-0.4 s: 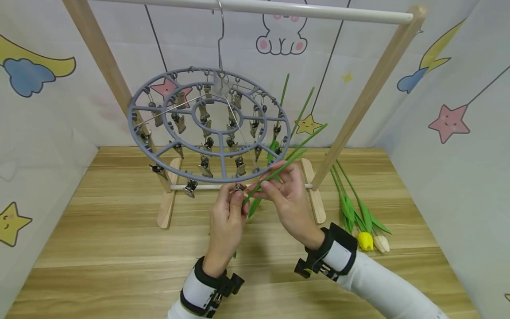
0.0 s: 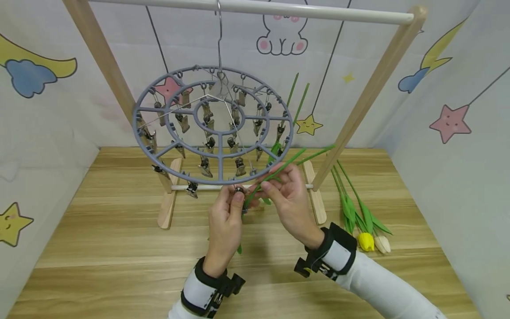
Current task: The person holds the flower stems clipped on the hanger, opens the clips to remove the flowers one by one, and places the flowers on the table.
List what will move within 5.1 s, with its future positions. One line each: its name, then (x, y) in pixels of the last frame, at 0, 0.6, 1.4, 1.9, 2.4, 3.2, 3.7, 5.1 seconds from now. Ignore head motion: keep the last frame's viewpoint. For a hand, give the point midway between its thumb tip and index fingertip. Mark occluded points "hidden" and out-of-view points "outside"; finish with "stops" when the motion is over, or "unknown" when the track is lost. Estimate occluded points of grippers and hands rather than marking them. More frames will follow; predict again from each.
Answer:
white tulip: (255, 191) (258, 188) (271, 190) (299, 177) (318, 164) (351, 147) (371, 142) (390, 162)
left hand: (241, 191) (240, 191) (234, 189) (233, 185) stops
right hand: (262, 176) (262, 178) (281, 168) (305, 152) (322, 138) (366, 117) (388, 107) (381, 134)

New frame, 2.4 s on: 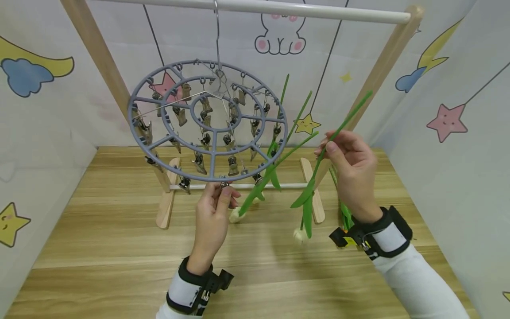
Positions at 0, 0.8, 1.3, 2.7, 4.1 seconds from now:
white tulip: (316, 167) (351, 150) (373, 145) (395, 166) (374, 182)
right hand: (321, 141) (367, 120) (392, 109) (386, 136) (360, 161)

